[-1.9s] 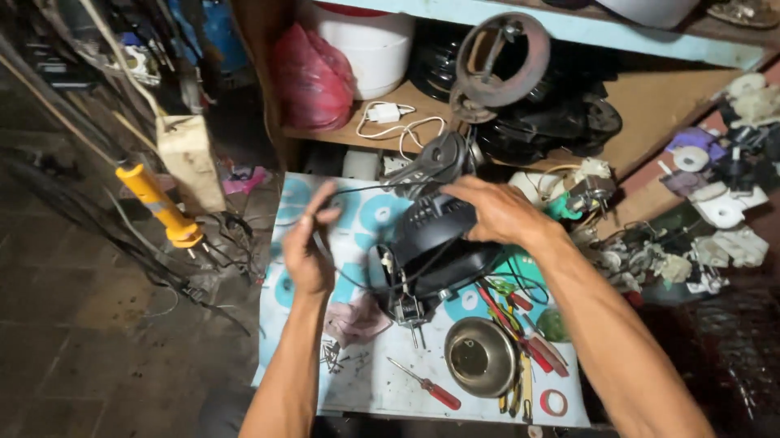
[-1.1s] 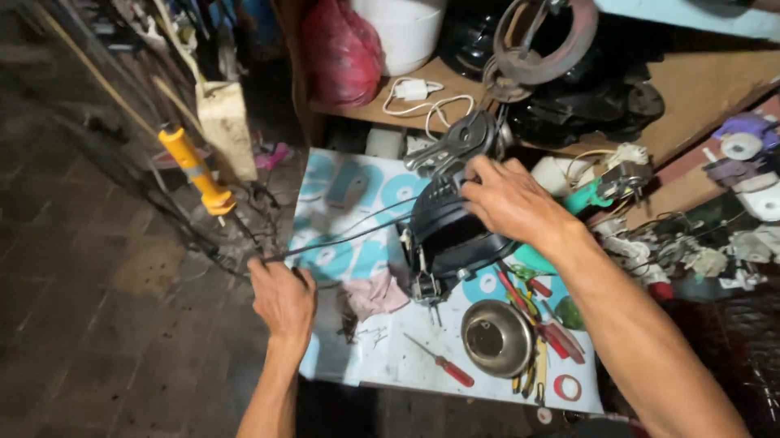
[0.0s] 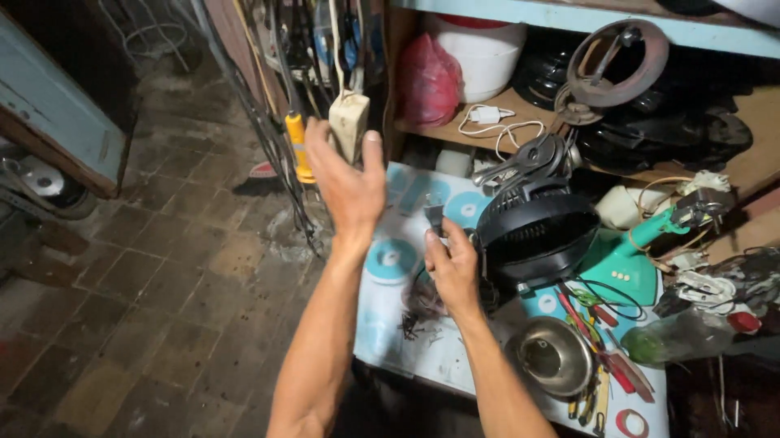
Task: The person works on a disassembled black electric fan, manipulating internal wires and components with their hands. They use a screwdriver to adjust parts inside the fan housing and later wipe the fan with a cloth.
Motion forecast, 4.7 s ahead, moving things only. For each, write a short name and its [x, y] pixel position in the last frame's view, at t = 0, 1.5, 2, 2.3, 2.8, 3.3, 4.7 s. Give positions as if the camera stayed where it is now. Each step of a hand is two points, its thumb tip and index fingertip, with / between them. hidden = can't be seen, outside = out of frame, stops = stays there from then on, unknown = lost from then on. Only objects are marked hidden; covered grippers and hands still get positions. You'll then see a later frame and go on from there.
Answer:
black power cord with plug: [441, 231] [402, 190] [385, 183] [393, 232] stops
cream power socket block: [349, 124] [376, 154] [362, 152] [347, 140] [338, 132] stops
left hand: [375, 135]/[327, 121] [334, 159]/[386, 130] [379, 164]/[370, 143] [345, 172]/[336, 145] [414, 350]/[409, 352] [440, 330]/[436, 329] [494, 309]/[457, 283]
right hand: [431, 238]/[434, 223] [405, 191]/[412, 184] [402, 189]/[410, 174] [444, 281]/[444, 268] [526, 290]/[532, 291] [527, 308]/[522, 301] [571, 371]/[573, 363]

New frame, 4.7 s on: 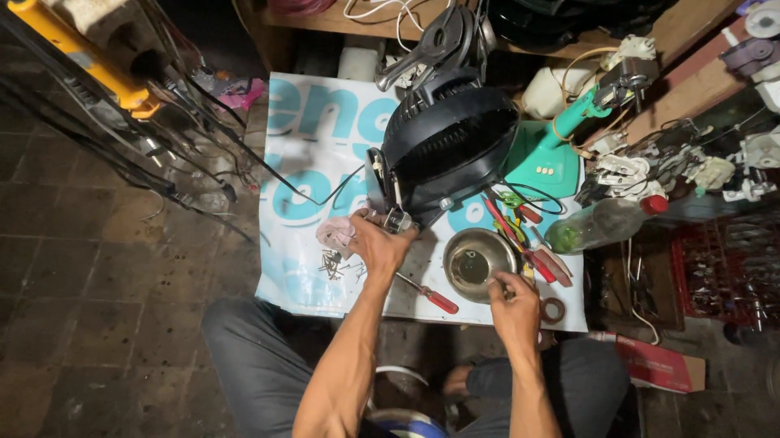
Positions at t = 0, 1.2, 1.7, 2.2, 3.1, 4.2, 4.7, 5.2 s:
right hand: [491, 284]/[494, 276] [452, 216]/[461, 213] [438, 209]/[452, 207] [432, 206]/[451, 204] [439, 213]/[460, 200] [440, 199]/[456, 200] [463, 207]/[477, 206] [440, 211]/[459, 206]

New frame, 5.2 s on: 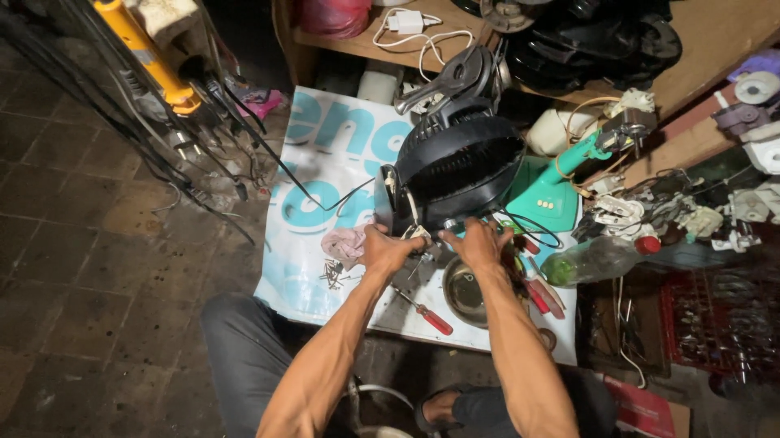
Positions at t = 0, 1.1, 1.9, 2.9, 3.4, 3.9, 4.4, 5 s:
black power cord with plug: [290, 174] [290, 174] [290, 174] [290, 174] [290, 174] [290, 174] [290, 174] [266, 77]
left hand: [427, 241]/[383, 232] [425, 240]/[384, 234] [424, 239]/[384, 233] [421, 237]/[384, 232] [422, 237]/[384, 231] [421, 238]/[385, 232] [414, 238]/[375, 227] [384, 225]/[378, 224]
right hand: [445, 231]/[463, 228] [443, 224]/[451, 232] [440, 227]/[452, 233] [439, 223]/[448, 231] [441, 228]/[453, 231] [443, 228]/[462, 226] [319, 135]/[339, 120] [164, 84]/[220, 61]

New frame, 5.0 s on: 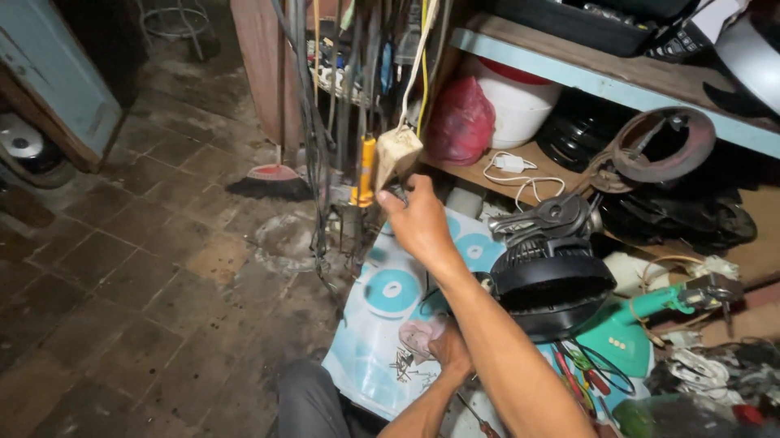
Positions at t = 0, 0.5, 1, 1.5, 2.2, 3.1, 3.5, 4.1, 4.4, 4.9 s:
black electric fan: [548, 292] [544, 291] [539, 297] [553, 295] [562, 302] [546, 302] [550, 295] [550, 295] [554, 293] [552, 301]
black power cord with plug: [407, 189] [433, 300] [476, 276] [452, 306] stops
pink cloth: [419, 337] [419, 337] [419, 337] [419, 337] [419, 337] [419, 337] [419, 337] [419, 337] [419, 337] [464, 342]
left hand: [470, 329]/[462, 327] [476, 336]/[464, 331] [495, 355]/[462, 330] [504, 355]/[476, 334] [522, 364]/[494, 350] [514, 366]/[478, 320] [522, 363]/[475, 314] [524, 355]/[473, 314] [524, 349]/[472, 307] [487, 342]/[476, 331]
right hand: [379, 194]/[408, 181] [397, 199]/[444, 178] [495, 229]/[507, 217] outside [523, 396]/[514, 385] outside outside [505, 435]/[509, 429] [441, 379]/[449, 374] [462, 364]/[467, 357]

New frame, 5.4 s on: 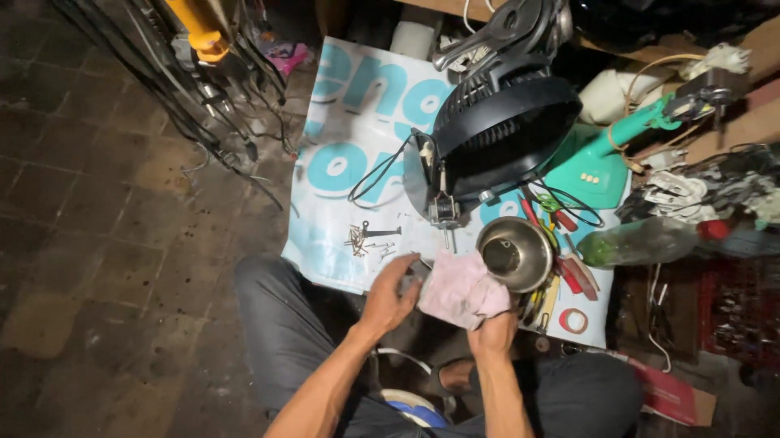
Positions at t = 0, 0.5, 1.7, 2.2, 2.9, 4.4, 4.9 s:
black electric fan: [500, 144] [500, 144] [500, 144] [500, 144] [504, 142] [457, 166] [466, 168]
pink cloth: [463, 290] [467, 313] [497, 326] [509, 305] [548, 275] [443, 256] hidden
round metal bowl: [514, 253] [514, 253] [514, 253] [527, 251] [574, 226] stops
small black plastic link arm: [381, 232] [381, 232] [388, 232] [380, 238] [369, 246] stops
left hand: [420, 281]/[418, 257] [430, 291]/[441, 264] [402, 261]/[402, 247] [418, 249]/[409, 227] [539, 130]/[518, 66] [473, 150]/[432, 106] [501, 157]/[450, 119]
right hand: [475, 289]/[479, 275] [473, 314]/[480, 299] [517, 292]/[504, 299] [526, 281]/[520, 284] [575, 252]/[567, 256] [433, 259]/[456, 239] [439, 259]/[446, 259]

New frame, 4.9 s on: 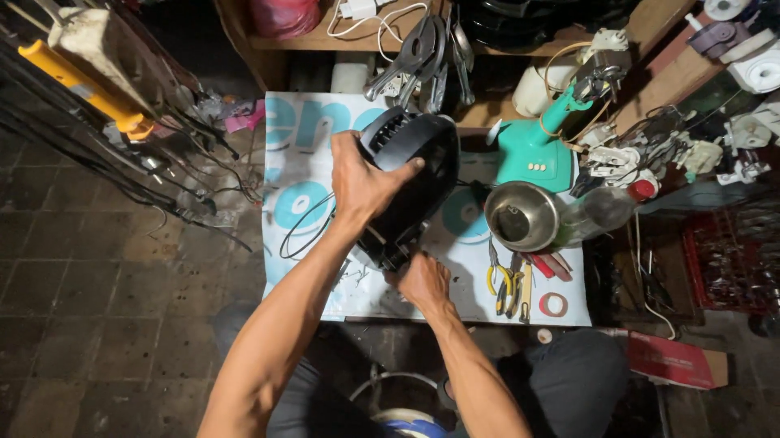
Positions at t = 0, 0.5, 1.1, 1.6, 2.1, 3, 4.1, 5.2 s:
black electric fan: [408, 183] [418, 174] [412, 170] [412, 170] [412, 170] [412, 170] [412, 170] [425, 167]
pink cloth: hidden hidden [435, 279] [341, 341] [369, 346] [486, 262] [448, 406] [384, 90]
round metal bowl: [522, 217] [522, 217] [522, 217] [522, 217] [522, 217] [497, 220] [475, 247] [475, 247]
red toothbrush: hidden hidden hidden hidden hidden [559, 255] [478, 331] [493, 273]
left hand: [416, 168]/[365, 144] [425, 159]/[378, 133] [437, 288]/[425, 251] [333, 326]/[342, 345] [358, 335]/[369, 343] [481, 246]/[477, 255] [451, 359]/[454, 370] [411, 98]/[367, 80]
right hand: [402, 272]/[412, 270] [394, 264]/[421, 252] [463, 301]/[441, 277] [513, 292]/[507, 294] [525, 261]/[528, 260] [571, 266]/[572, 256] [473, 328]/[460, 323] [503, 285]/[499, 275]

